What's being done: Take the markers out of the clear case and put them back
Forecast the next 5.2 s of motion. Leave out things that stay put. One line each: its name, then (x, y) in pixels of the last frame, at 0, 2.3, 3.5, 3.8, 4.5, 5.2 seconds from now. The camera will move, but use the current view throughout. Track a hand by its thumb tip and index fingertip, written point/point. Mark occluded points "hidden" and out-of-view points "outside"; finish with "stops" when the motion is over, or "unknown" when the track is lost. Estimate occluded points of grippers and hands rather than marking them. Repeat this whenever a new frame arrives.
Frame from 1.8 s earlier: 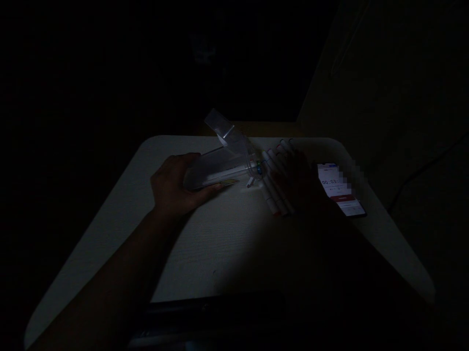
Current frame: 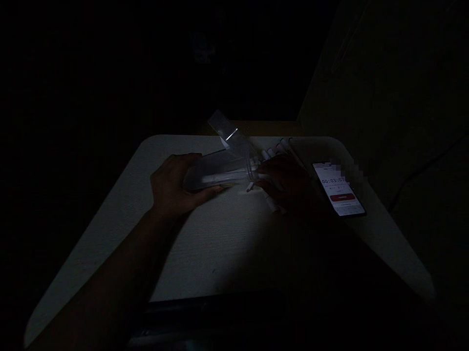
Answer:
clear plastic marker case: (222, 166) (216, 159) (216, 159) (217, 161) (228, 174) (224, 169)
white marker with green end: hidden (232, 162) (232, 163) (233, 164) (235, 181) (247, 173)
left hand: (220, 190)/(203, 158) (215, 181)/(191, 153) (215, 180)/(192, 152) (218, 183)/(196, 154) (224, 195)/(213, 162) (223, 193)/(206, 159)
right hand: (258, 182)/(256, 175) (283, 167)/(288, 157) unknown

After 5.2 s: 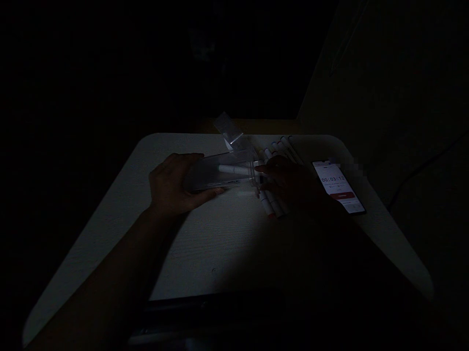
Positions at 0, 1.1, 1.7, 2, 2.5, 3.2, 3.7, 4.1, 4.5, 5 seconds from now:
clear plastic marker case: (224, 168) (217, 159) (217, 160) (224, 168) (227, 170) (208, 156) (212, 156) stops
white marker with green end: (247, 172) (291, 162) (289, 164) hidden hidden hidden hidden hidden hidden hidden
white marker with dark purple end: hidden (232, 167) (232, 169) (234, 177) (235, 178) (275, 147) (284, 160) (282, 161) hidden hidden
left hand: (223, 192)/(205, 158) (215, 182)/(193, 152) (217, 184)/(197, 154) (223, 192)/(206, 158) (224, 193)/(210, 159) (208, 177)/(184, 151) (211, 176)/(187, 150) stops
right hand: (262, 185)/(254, 169) (308, 161)/(300, 155) (295, 158)/(292, 146) (266, 189)/(244, 172) (257, 191)/(245, 186) (294, 156)/(290, 152) (293, 164)/(293, 161) (276, 169)/(280, 155) (270, 175)/(277, 156) (276, 171)/(282, 160)

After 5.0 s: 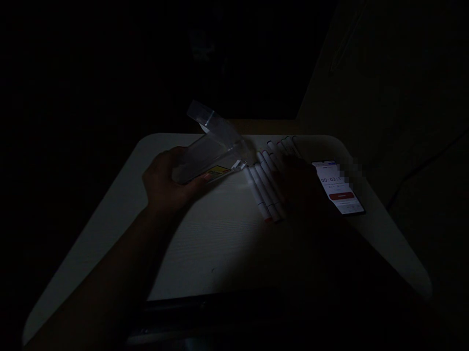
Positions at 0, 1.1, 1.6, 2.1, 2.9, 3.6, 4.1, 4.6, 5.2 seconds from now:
white marker with orange end: (256, 196) (255, 197) (255, 197) (254, 196) (253, 196) (253, 199) (253, 199) (253, 199) (245, 205)
white marker with dark end: (265, 194) (262, 196) (262, 196) (261, 193) (259, 193) (260, 199) (260, 199) (260, 199) (253, 205)
white marker: (270, 192) (268, 192) hidden hidden hidden (267, 197) (267, 197) (267, 197) (260, 201)
right hand: (274, 171)/(280, 159) (263, 176)/(273, 157) (253, 184)/(264, 159) (248, 191)/(261, 165) (246, 194)/(251, 170) (279, 172)/(282, 158) (280, 162)/(284, 155) (275, 178)/(278, 175) (268, 181)/(268, 177)

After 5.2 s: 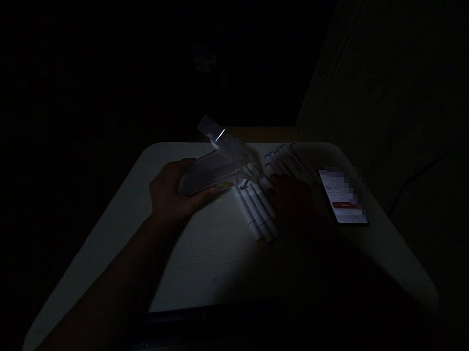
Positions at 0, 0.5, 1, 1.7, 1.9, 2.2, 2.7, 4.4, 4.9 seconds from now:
white marker with pink end: (267, 185) (293, 148) (311, 150) (278, 166) (259, 173) (249, 178) (235, 182) (232, 178) (232, 178)
white marker with red end: hidden hidden hidden hidden hidden hidden (281, 177) (280, 175) (285, 165)
right hand: (270, 188)/(270, 185) (301, 155)/(310, 143) (332, 142)/(355, 122) (302, 153)/(301, 142) (286, 165)/(283, 151) (281, 170)/(271, 157) (270, 182)/(255, 177) (267, 180)/(269, 170) (275, 169)/(277, 159)

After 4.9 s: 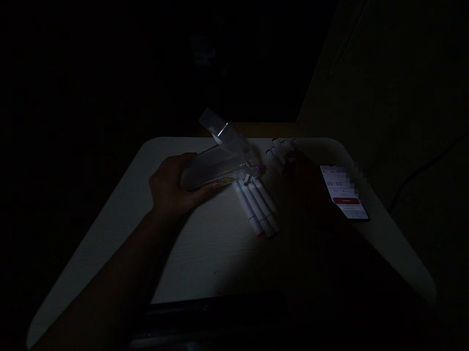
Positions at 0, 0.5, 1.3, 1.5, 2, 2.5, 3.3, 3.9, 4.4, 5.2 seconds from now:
clear plastic marker case: (218, 163) (218, 162) (217, 162) (216, 163) (217, 163) (220, 166) (224, 170) (219, 166) stops
white marker with red end: (286, 160) (286, 159) (305, 148) (311, 146) (267, 165) (243, 174) (233, 179) (231, 175) stops
left hand: (217, 185)/(198, 156) (217, 185)/(196, 156) (216, 185)/(196, 156) (216, 185)/(196, 156) (217, 186)/(196, 158) (220, 190)/(201, 158) (222, 193)/(205, 160) (220, 189)/(201, 157) stops
right hand: (276, 164)/(278, 154) (288, 167)/(285, 152) (320, 141)/(347, 121) (338, 138)/(373, 114) (291, 158)/(294, 144) (265, 170)/(261, 167) (257, 178)/(244, 175) (273, 166)/(263, 162) (269, 182)/(267, 178) (262, 190)/(261, 184)

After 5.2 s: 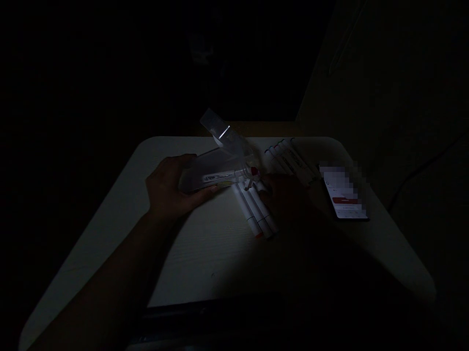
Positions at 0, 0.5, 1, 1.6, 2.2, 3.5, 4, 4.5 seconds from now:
white marker with yellow end: (265, 193) (271, 183) (285, 155) (290, 157) (236, 178) stops
white marker: (281, 171) (281, 171) (281, 171) (281, 171) (281, 171) hidden hidden (287, 157)
right hand: (261, 190)/(260, 184) (268, 181)/(264, 177) (302, 148)/(313, 135) (322, 143)/(330, 125) (269, 167)/(261, 162) unknown

